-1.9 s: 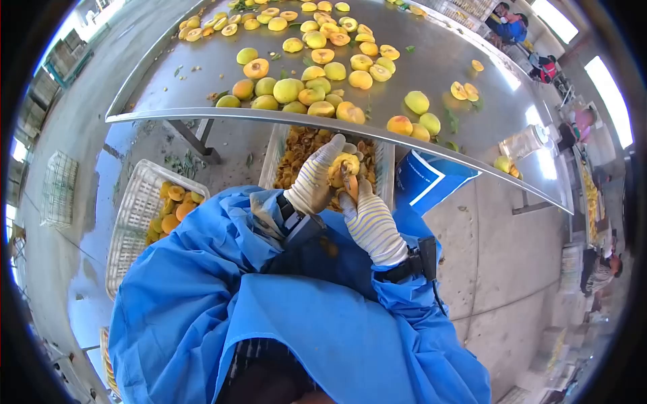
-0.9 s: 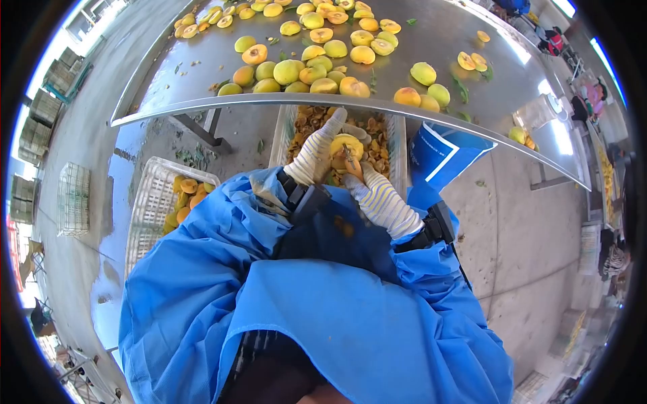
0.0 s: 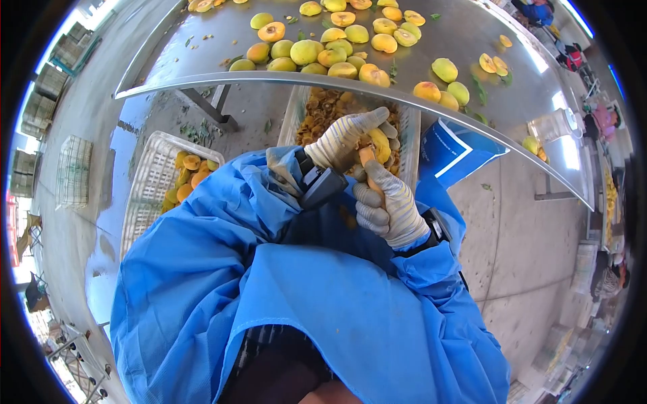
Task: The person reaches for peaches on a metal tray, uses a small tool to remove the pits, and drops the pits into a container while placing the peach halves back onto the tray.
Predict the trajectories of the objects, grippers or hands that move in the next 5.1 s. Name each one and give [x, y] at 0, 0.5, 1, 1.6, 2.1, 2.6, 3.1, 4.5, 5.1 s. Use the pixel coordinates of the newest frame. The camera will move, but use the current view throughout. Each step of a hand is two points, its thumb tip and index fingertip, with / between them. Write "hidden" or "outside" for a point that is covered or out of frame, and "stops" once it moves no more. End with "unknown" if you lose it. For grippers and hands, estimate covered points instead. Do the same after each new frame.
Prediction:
wooden-handled pitting tool: [369, 165] [396, 144] [393, 149] [422, 141] [389, 145] [378, 150] [398, 147] [364, 160] [369, 168]
yellow peach half: [377, 145] [264, 94] hidden hidden hidden hidden hidden hidden hidden
yellow-orange peach half: [384, 43] [384, 43] [384, 43] [402, 32] [372, 121] [373, 127] [367, 137] [362, 142] [367, 144]
left hand: [383, 111]/[388, 132] [261, 66]/[269, 69] [293, 68]/[287, 45] [410, 21]/[412, 23] [362, 87]/[384, 97] [365, 106]/[382, 110] [361, 99]/[382, 115] [364, 98]/[374, 131] [378, 108]/[382, 134]
right hand: [379, 160]/[360, 177] [386, 159]/[387, 159] [385, 165]/[389, 155] [415, 156]/[407, 150] [380, 160]/[393, 150] [365, 166]/[364, 160] [387, 159]/[396, 152] [360, 168]/[351, 183] [381, 159]/[361, 184]

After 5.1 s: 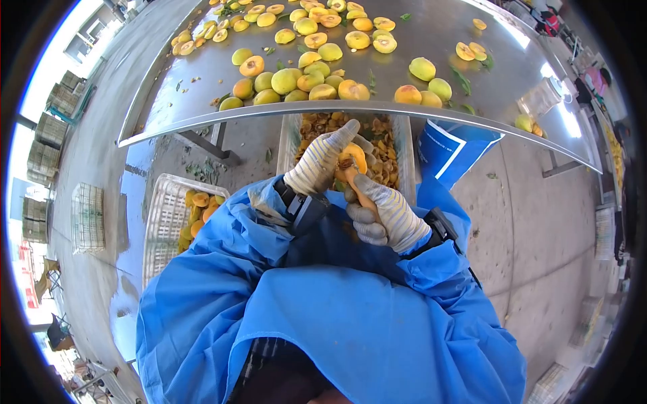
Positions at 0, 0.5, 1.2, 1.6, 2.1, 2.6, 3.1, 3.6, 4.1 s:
wooden-handled pitting tool: [355, 183] [348, 181] [377, 161] [375, 164] [379, 168] [375, 157] [371, 172] [371, 170] [349, 170]
large green-skinned peach half: [422, 69] [422, 69] [422, 69] [422, 69] [406, 44] [321, 135] [334, 184] [321, 162] [327, 162]
left hand: [353, 123]/[364, 148] [342, 118]/[358, 135] [199, 160]/[192, 149] [401, 67]/[406, 52] [411, 35]/[409, 32] [293, 114]/[329, 118] [337, 158]/[346, 147] [309, 133]/[329, 139] [309, 129]/[333, 139]
right hand: [364, 172]/[351, 199] [363, 173]/[348, 200] [374, 171]/[382, 147] [373, 166]/[384, 159] [379, 175]/[386, 167] [372, 162]/[382, 151] [368, 177]/[383, 167] [371, 180]/[381, 166] [347, 179]/[362, 173]

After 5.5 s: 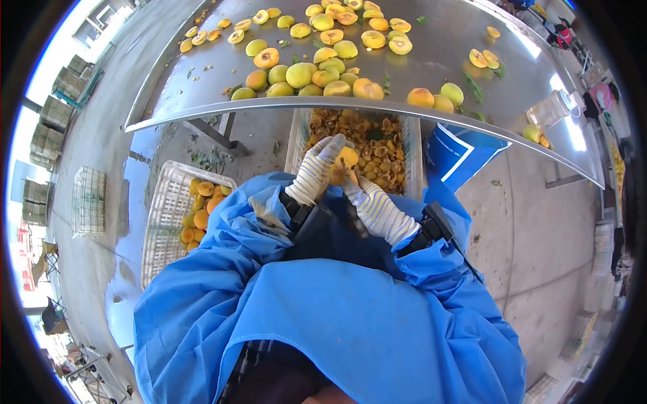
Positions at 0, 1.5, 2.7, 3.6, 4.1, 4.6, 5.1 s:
wooden-handled pitting tool: [349, 177] [353, 181] [357, 189] [357, 195] [351, 177] [355, 191] [354, 192]
large green-skinned peach half: [345, 161] [347, 150] [346, 155] [354, 160] stops
left hand: [335, 136]/[347, 142] [346, 139]/[352, 132] [360, 150]/[365, 142] [359, 153]/[365, 146] [349, 142]/[361, 146] [355, 143]/[365, 147] [357, 144]/[364, 149]
right hand: [343, 180]/[344, 195] [354, 168]/[346, 191] [360, 170]/[351, 195] [357, 175]/[351, 202] [350, 179]/[350, 202] [357, 173]/[348, 202] [351, 175]/[346, 200]

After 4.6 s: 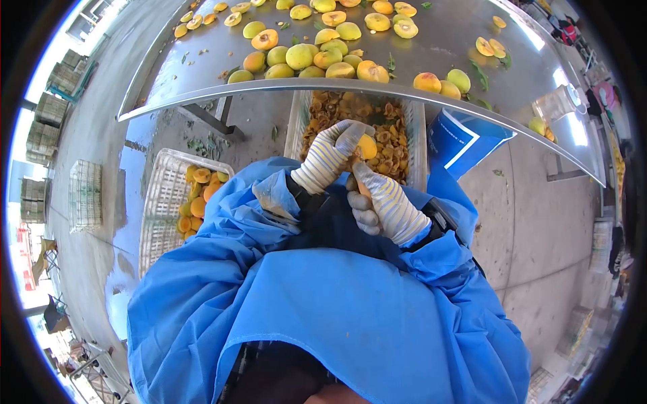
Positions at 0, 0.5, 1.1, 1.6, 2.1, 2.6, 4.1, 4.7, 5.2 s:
wooden-handled pitting tool: [360, 179] [359, 180] [366, 173] [360, 169] [363, 167] [359, 168] [396, 138] [360, 152] [364, 133]
large green-skinned peach half: [364, 147] [363, 146] [367, 143] [365, 146] [366, 149] [363, 138] [331, 131] [219, 146] [318, 140]
left hand: [360, 128]/[371, 132] [362, 129]/[369, 134] [364, 129]/[374, 124] [363, 129]/[368, 128] [365, 128]/[365, 128] [351, 121]/[365, 119] [319, 109]/[334, 101] [217, 144]/[226, 129] [324, 154]/[322, 120]
right hand: [362, 160]/[352, 190] [357, 161]/[351, 188] [374, 152]/[355, 179] [359, 165]/[354, 183] [355, 175]/[364, 175] [360, 159]/[354, 178] [392, 143]/[386, 151] [347, 163]/[355, 161] [342, 149]/[349, 146]

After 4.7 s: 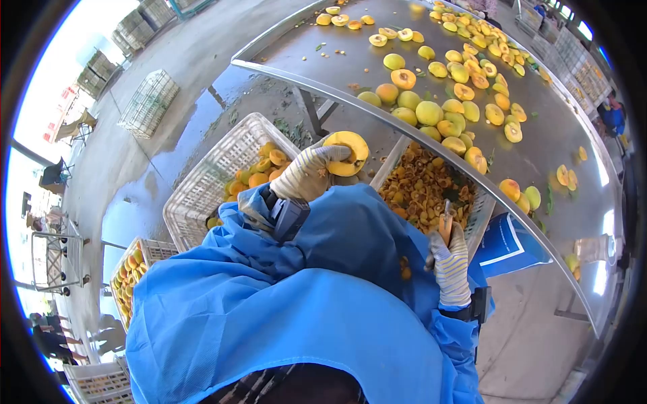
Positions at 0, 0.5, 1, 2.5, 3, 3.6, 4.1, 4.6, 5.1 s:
wooden-handled pitting tool: [446, 223] [459, 212] [446, 214] [444, 221] [444, 225] [443, 226] [431, 221] [450, 227] [449, 217]
large green-skinned peach half: [345, 154] [426, 198] [411, 195] hidden hidden hidden hidden hidden hidden
orange peach half: [403, 79] [403, 79] [403, 79] [403, 79] [403, 79] [403, 79] [403, 79] [428, 72] [447, 199]
left hand: [348, 152]/[356, 142] [427, 213]/[435, 183] [413, 205]/[420, 179] [224, 214]/[218, 207] [218, 223]/[211, 215] [227, 194]/[220, 194] [402, 72]/[388, 65] [444, 77]/[433, 62] [446, 164]/[460, 181]
right hand: [433, 227]/[436, 227] [439, 215]/[442, 215] [425, 214]/[429, 214] [429, 224]/[437, 225] [428, 227]/[437, 225] [428, 227]/[436, 225] [419, 229]/[433, 220] [441, 238]/[444, 227] [442, 227]/[451, 226]

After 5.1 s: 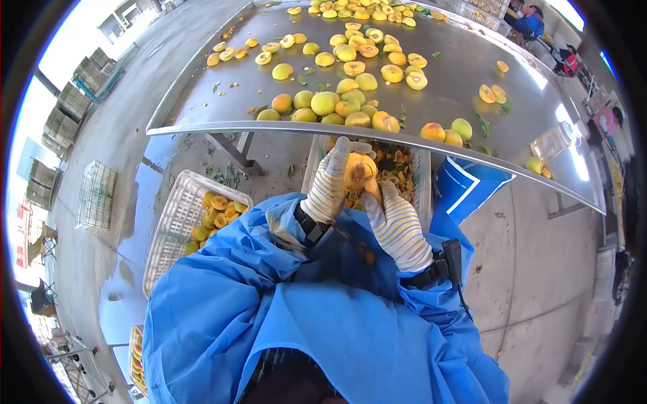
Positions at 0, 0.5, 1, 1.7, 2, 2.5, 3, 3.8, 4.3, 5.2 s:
wooden-handled pitting tool: [370, 186] [364, 192] [374, 183] [373, 188] [368, 191] [363, 189] [358, 192] [366, 201] [384, 192] [398, 182]
orange peach half: [359, 171] [355, 177] [360, 168] [356, 176] [355, 177] [356, 174] [357, 175] [362, 182] [336, 166] hidden
left hand: [337, 141]/[365, 149] [343, 142]/[367, 164] [345, 149]/[363, 140] [348, 150]/[365, 153] [347, 147]/[362, 155] [347, 153]/[355, 153] [349, 151]/[358, 151] [363, 154]/[372, 159] [340, 147]/[342, 145] [358, 60]/[343, 63]
right hand: [366, 198]/[378, 193] [360, 204]/[370, 201] [370, 194]/[368, 193] [370, 199]/[379, 198] [365, 202]/[377, 203] [356, 199]/[360, 188] [362, 196]/[347, 212] [379, 191]/[366, 214] [394, 183]/[376, 204] [397, 187]/[383, 196]

